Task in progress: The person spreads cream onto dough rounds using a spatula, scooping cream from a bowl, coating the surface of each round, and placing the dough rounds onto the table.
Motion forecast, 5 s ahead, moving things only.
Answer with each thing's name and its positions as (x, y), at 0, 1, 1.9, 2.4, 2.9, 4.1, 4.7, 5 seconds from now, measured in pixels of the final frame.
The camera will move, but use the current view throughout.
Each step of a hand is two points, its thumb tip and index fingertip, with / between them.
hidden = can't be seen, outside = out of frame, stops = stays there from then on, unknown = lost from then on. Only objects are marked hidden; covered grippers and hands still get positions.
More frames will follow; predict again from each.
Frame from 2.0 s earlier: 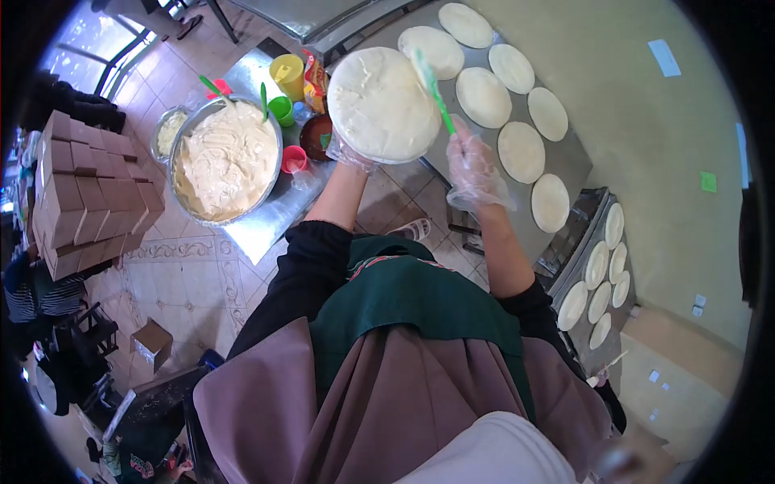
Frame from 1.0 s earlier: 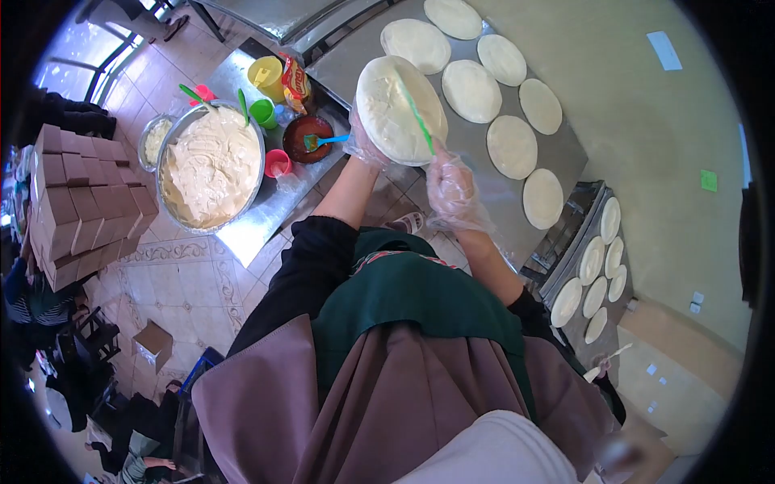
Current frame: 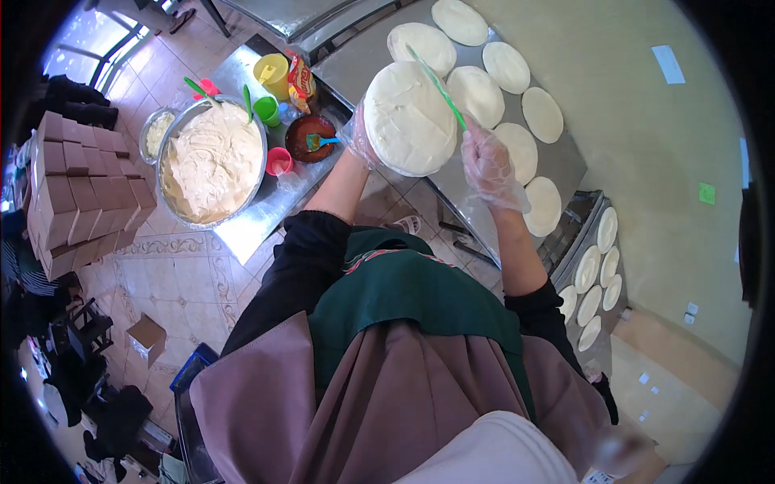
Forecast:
green spatula: (442, 91) (483, 86) (425, 111) (456, 125) (449, 105) (466, 120) (488, 128) (491, 150)
cream-coated dough round: (411, 119) (420, 124) (427, 127) (422, 121) (426, 124) (439, 98) (448, 86) (457, 81)
left hand: (378, 90)/(405, 83) (389, 99)/(410, 90) (387, 100)/(415, 90) (379, 95)/(410, 85) (394, 92)/(419, 83) (398, 67)/(433, 59) (416, 63)/(446, 56) (421, 58)/(456, 53)
right hand: (465, 141)/(460, 115) (505, 135)/(503, 112) (456, 158)/(454, 143) (469, 170)/(468, 156) (474, 153)/(472, 138) (490, 172)/(488, 156) (509, 175)/(509, 161) (516, 191)/(516, 176)

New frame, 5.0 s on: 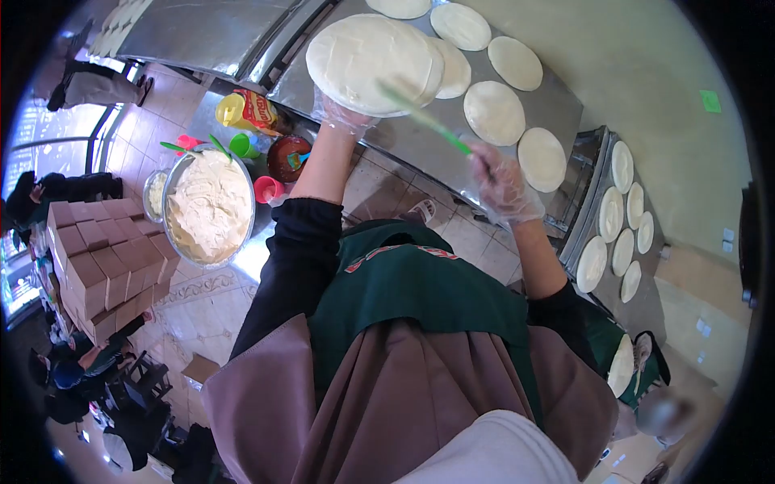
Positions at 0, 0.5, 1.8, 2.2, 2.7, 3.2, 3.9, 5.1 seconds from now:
green spatula: (430, 122) (492, 118) (517, 88) (550, 68) (573, 104) (611, 137) (617, 172) (605, 126)
cream-coated dough round: (372, 65) (426, 46) (504, 22) (491, 33) (520, 89) (565, 123) (566, 111) (563, 108)
perforated dough round: (515, 63) (515, 63) (515, 63) (515, 63) (515, 63) (515, 63) (515, 63) (532, 54)
left hand: (328, 59)/(358, 39) (382, 36)/(418, 22) (497, 17)/(511, 12) (459, 13)/(493, 15) (501, 64)/(524, 71) (558, 97)/(569, 103) (552, 96)/(557, 101) (525, 46)/(526, 50)
right hand: (473, 157)/(467, 141) (515, 163)/(514, 149) (540, 139)/(541, 126) (557, 113)/(552, 108) (575, 141)/(569, 136) (608, 168)/(605, 161) (616, 195)/(609, 191) (605, 150)/(598, 147)

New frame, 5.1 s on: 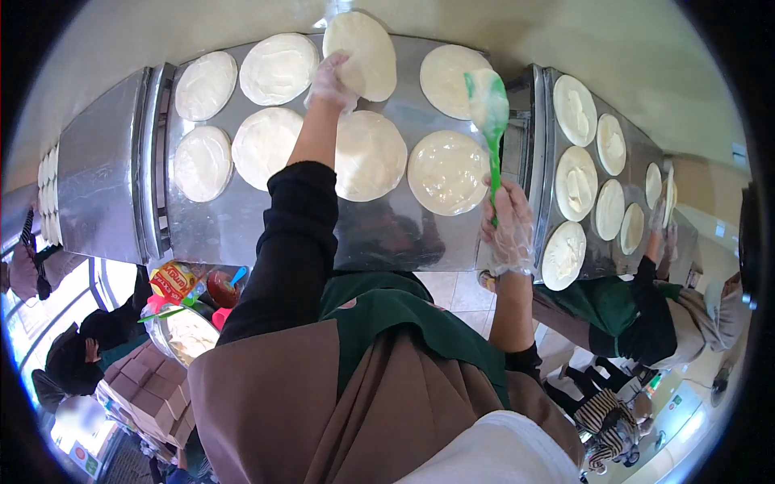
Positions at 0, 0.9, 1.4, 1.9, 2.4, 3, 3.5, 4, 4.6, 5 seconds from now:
green spatula: (493, 136) (185, 269) (246, 392) (187, 390) (205, 365) (223, 358) (215, 379) (180, 387) (171, 399) (181, 386)
perforated dough round: (360, 56) (166, 225) (191, 368) hidden hidden hidden hidden (198, 406) (168, 386) (165, 372)
left hand: (340, 56)/(351, 53) (151, 248)/(147, 223) (207, 395)/(191, 386) unknown
right hand: (500, 187)/(488, 181) (230, 303)/(231, 297) (263, 395)/(270, 396) (196, 387)/(196, 382) (199, 361)/(198, 354) (220, 354)/(222, 349) (219, 376)/(219, 373) (191, 387)/(186, 383) (186, 398)/(178, 399) (200, 382)/(190, 385)

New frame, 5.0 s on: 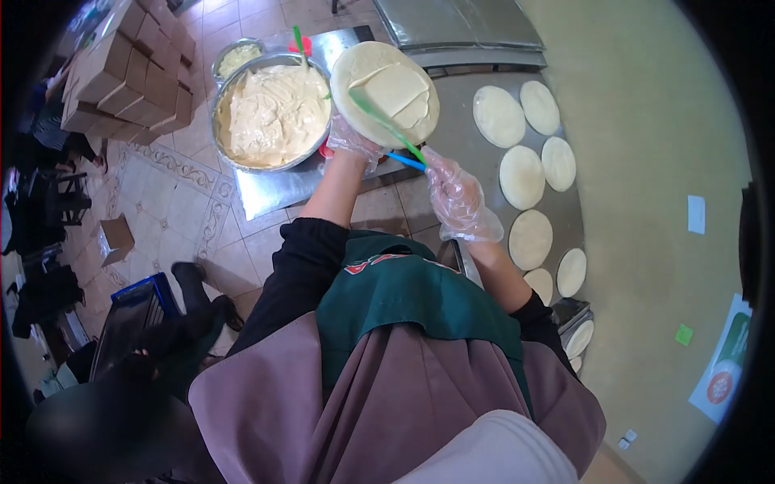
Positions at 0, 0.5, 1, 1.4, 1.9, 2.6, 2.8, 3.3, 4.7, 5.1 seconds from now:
green spatula: (391, 127) (505, 142) (553, 161) (508, 186) (517, 177) (515, 192) (559, 188) (567, 194) (551, 213) (540, 207)
perforated dough round: (384, 94) (454, 110) (502, 131) (498, 114) (497, 98) (512, 115) (526, 122) (528, 126) stops
left hand: (344, 84)/(378, 68) (412, 92)/(442, 80) (468, 104)/(501, 102) (470, 91)/(499, 86) (463, 70)/(498, 67) (482, 96)/(510, 95) (489, 95)/(524, 97) (494, 96)/(527, 99) stops
right hand: (437, 171)/(430, 154) (526, 190)/(525, 174) (558, 209)/(560, 195) (532, 232)/(535, 217) (531, 227)/(534, 211) (528, 240)/(533, 226) (548, 235)/(554, 222) (556, 241)/(563, 228) (541, 260)/(549, 247) (537, 255)/(545, 242)

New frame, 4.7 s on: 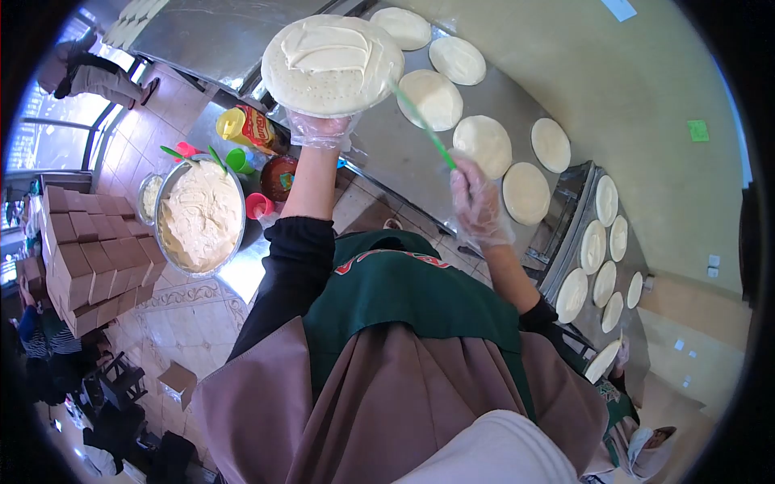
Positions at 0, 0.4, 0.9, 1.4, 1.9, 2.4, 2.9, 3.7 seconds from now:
green spatula: (425, 125) (408, 130) (422, 95) (430, 78) (347, 119) (398, 107) (417, 90) (422, 113)
perforated dough round: (332, 65) (339, 67) (354, 71) (369, 86) (391, 110) (386, 104) (390, 112) (392, 119)
left hand: (283, 80)/(310, 49) (290, 82)/(315, 53) (304, 83)/(331, 56) (322, 84)/(351, 61) (345, 92)/(377, 78) (341, 89)/(367, 72) (349, 89)/(376, 76) (357, 98)/(384, 87)
right hand: (454, 176)/(451, 158) (446, 175)/(441, 157) (455, 145)/(454, 125) (458, 130)/(455, 116) (408, 145)/(399, 135) (433, 152)/(428, 140) (451, 134)/(445, 125) (452, 157)/(448, 145)

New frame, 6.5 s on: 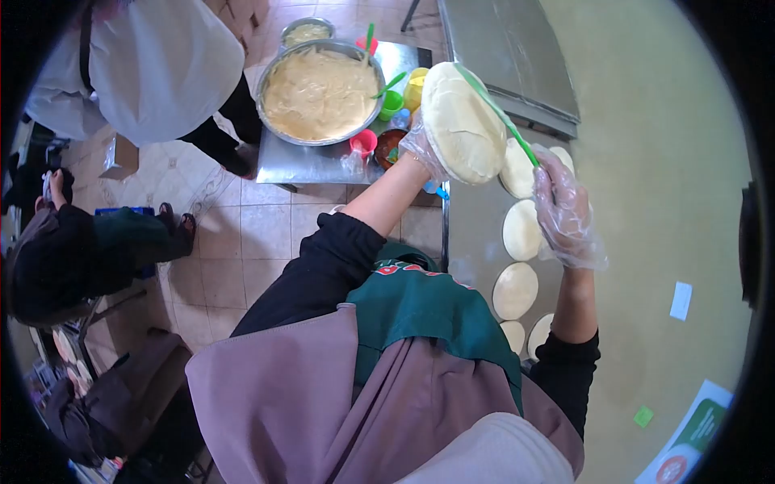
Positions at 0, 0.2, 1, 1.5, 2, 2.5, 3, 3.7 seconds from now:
green spatula: (496, 111) (475, 139) (519, 120) (531, 140) (518, 171) (498, 166) (518, 161) (507, 188)
perforated dough round: (463, 123) (468, 126) (487, 137) (501, 146) (498, 125) (499, 122) (513, 137) hidden
right hand: (543, 172)/(538, 150) (528, 192)/(522, 172) (562, 174)/(560, 162) (561, 191)/(558, 179) (545, 221)/(545, 206) (519, 222)/(523, 207) (534, 216)/(540, 200) (514, 242)/(520, 228)

